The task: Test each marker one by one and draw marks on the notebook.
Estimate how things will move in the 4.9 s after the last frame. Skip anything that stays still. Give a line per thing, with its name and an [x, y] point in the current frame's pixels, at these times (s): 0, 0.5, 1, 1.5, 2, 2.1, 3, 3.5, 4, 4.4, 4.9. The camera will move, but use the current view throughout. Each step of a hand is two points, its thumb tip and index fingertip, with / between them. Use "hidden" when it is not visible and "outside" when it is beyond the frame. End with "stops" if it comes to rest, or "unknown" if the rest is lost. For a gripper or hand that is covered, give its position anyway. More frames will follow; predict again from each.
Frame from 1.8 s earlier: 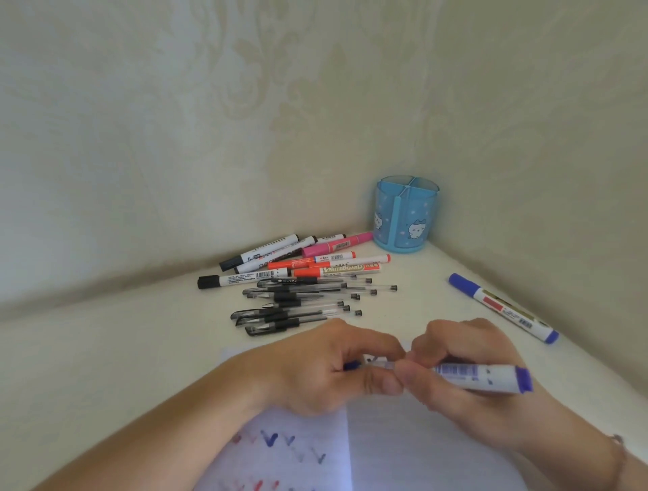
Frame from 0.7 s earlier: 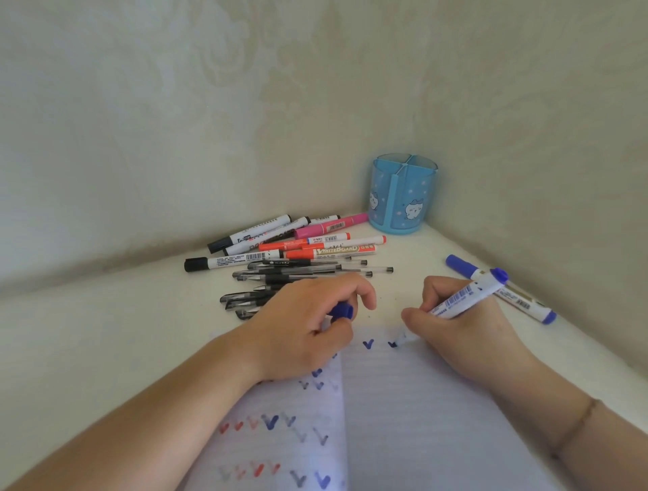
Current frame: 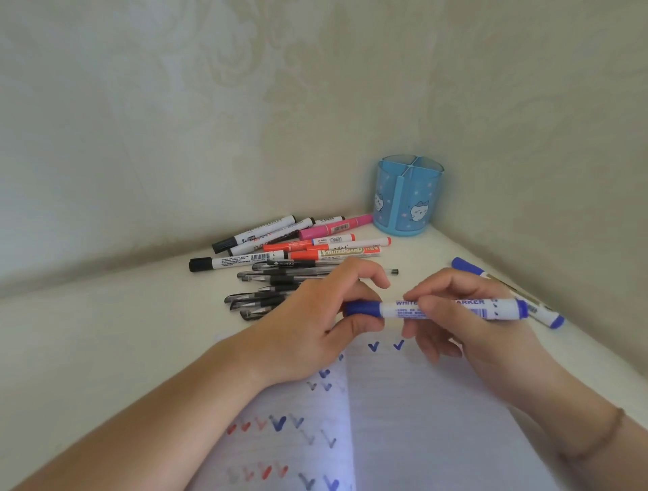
white marker with blue cap and blue print: [435, 309] [449, 331] [501, 258] [463, 276] [457, 281] [456, 282] [438, 295] stops
pink marker: [335, 226] [335, 226] [335, 226] [335, 226] [333, 227] [332, 228] [412, 301] [441, 351] [431, 330] [447, 380] [474, 306]
left hand: [383, 314]/[389, 282] [370, 319]/[384, 307] [371, 301]/[369, 260] [296, 259]/[285, 242] [292, 254]/[287, 237] [292, 252]/[287, 235] [412, 341]/[391, 298] [418, 355]/[388, 367] [404, 335]/[402, 334] [419, 387]/[402, 385] [367, 303]/[387, 282]
right hand: [423, 303]/[413, 307] [411, 316]/[410, 329] [500, 258]/[496, 258] [460, 285]/[458, 279] [354, 217]/[340, 216] [349, 219]/[339, 216] [432, 279]/[429, 293] [402, 343]/[432, 358] [388, 315]/[421, 334] [404, 365]/[440, 380] [420, 300]/[454, 325]

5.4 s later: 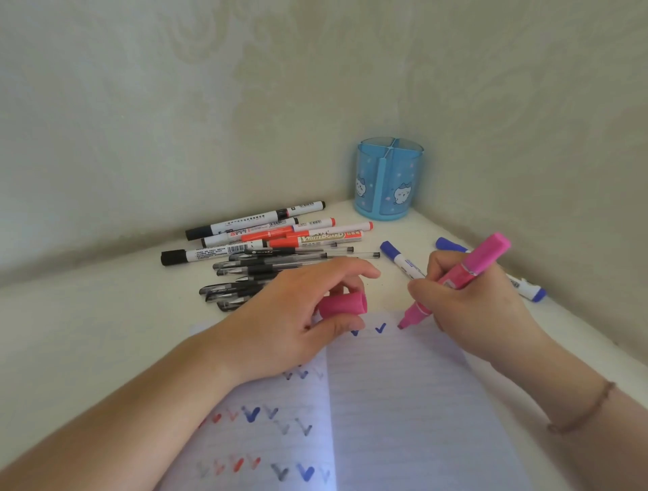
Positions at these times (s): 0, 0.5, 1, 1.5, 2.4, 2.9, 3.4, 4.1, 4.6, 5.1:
pink marker: [455, 280] [459, 275] [434, 316] [371, 268] [348, 331] [346, 332] [394, 255] outside hidden hidden
left hand: [368, 316]/[382, 269] [376, 308]/[375, 241] [341, 261]/[371, 267] [354, 272]/[348, 274] [289, 215]/[339, 213] [331, 219]/[357, 223] [315, 252]/[320, 246] unknown
right hand: [413, 284]/[440, 299] [424, 266]/[421, 279] [394, 288]/[419, 323] [447, 256]/[401, 260] [342, 345]/[328, 338] [340, 349]/[329, 345] [410, 248]/[419, 245] outside unknown

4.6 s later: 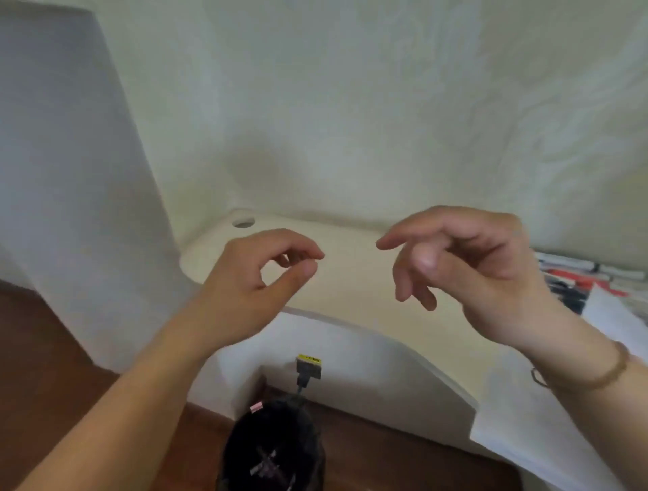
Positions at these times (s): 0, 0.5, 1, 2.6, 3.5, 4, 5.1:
left hand: [318, 262]/[327, 259] outside outside unknown
right hand: [413, 238]/[386, 248] outside outside unknown

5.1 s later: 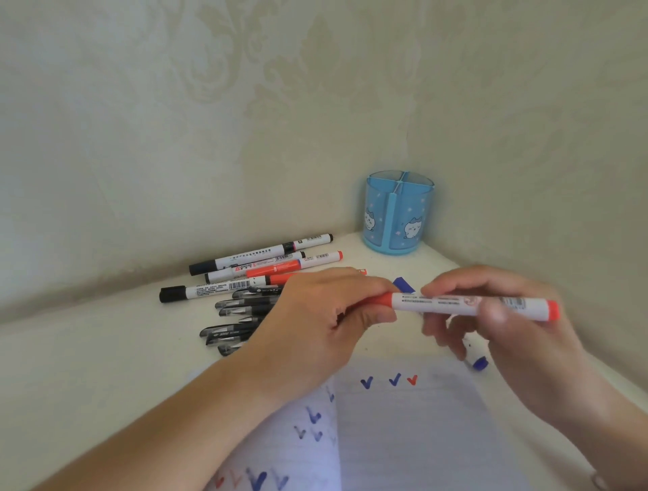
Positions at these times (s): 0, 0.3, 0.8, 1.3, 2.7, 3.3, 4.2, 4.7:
slim white marker with red cap: [461, 305] [479, 282] [449, 308] [458, 319] stops
red whiteboard marker with gold label: [294, 276] [294, 276] [311, 272] [441, 306] [490, 334] [506, 299] [473, 321] [421, 295]
left hand: [399, 305]/[399, 287] [314, 278]/[309, 261] [292, 276]/[302, 257] [375, 295]/[396, 291] [353, 320]/[381, 332] [385, 333]/[396, 292] [393, 314]/[404, 312] [375, 292]/[378, 271]
right hand: [482, 291]/[426, 296] [468, 284]/[451, 273] [441, 326]/[427, 289] [455, 315]/[440, 289] [454, 315]/[498, 337] [474, 289]/[492, 302] [459, 305]/[462, 322] [448, 301]/[437, 289]

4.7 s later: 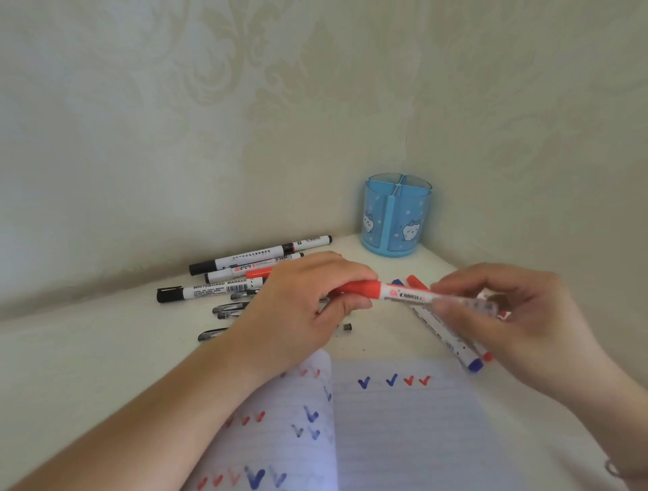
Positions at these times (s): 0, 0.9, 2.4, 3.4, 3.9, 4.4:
red whiteboard marker with gold label: [417, 297] [464, 311] [449, 302] stops
marker with half-red, half-white barrel: [265, 271] [294, 268] [445, 335] [516, 316] [496, 322] [501, 319]
left hand: [372, 294]/[375, 273] [254, 267]/[262, 265] [379, 331]/[382, 332] [374, 448]/[393, 352] unknown
right hand: [444, 302]/[433, 291] [461, 297]/[474, 306] [400, 344]/[426, 339] [484, 305]/[454, 314] [443, 323]/[481, 343] [449, 310]/[497, 332]

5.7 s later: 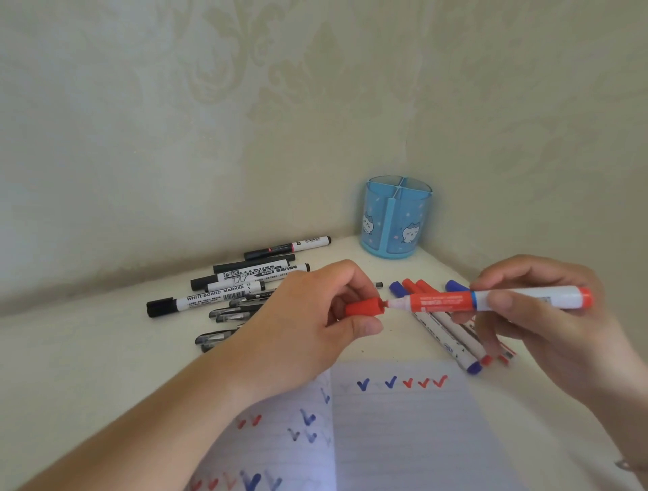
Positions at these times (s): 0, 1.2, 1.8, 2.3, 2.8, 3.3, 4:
marker with half-red, half-white barrel: hidden [442, 321] [474, 303] [456, 299] stops
white marker with black cap and bold black lettering: [242, 274] [242, 274] [250, 268] [245, 241] [440, 359] [480, 340] [404, 375]
left hand: [387, 323]/[382, 306] [362, 323]/[361, 277] [224, 276]/[232, 273] [227, 246]/[234, 240] [412, 356]/[400, 350] [384, 328]/[392, 323] [332, 393]/[344, 347]
right hand: [515, 300]/[480, 297] [433, 332]/[426, 324] [463, 307]/[472, 310] [456, 290]/[463, 300] [419, 372]/[435, 346] [495, 331]/[460, 324] [359, 372]/[383, 388]

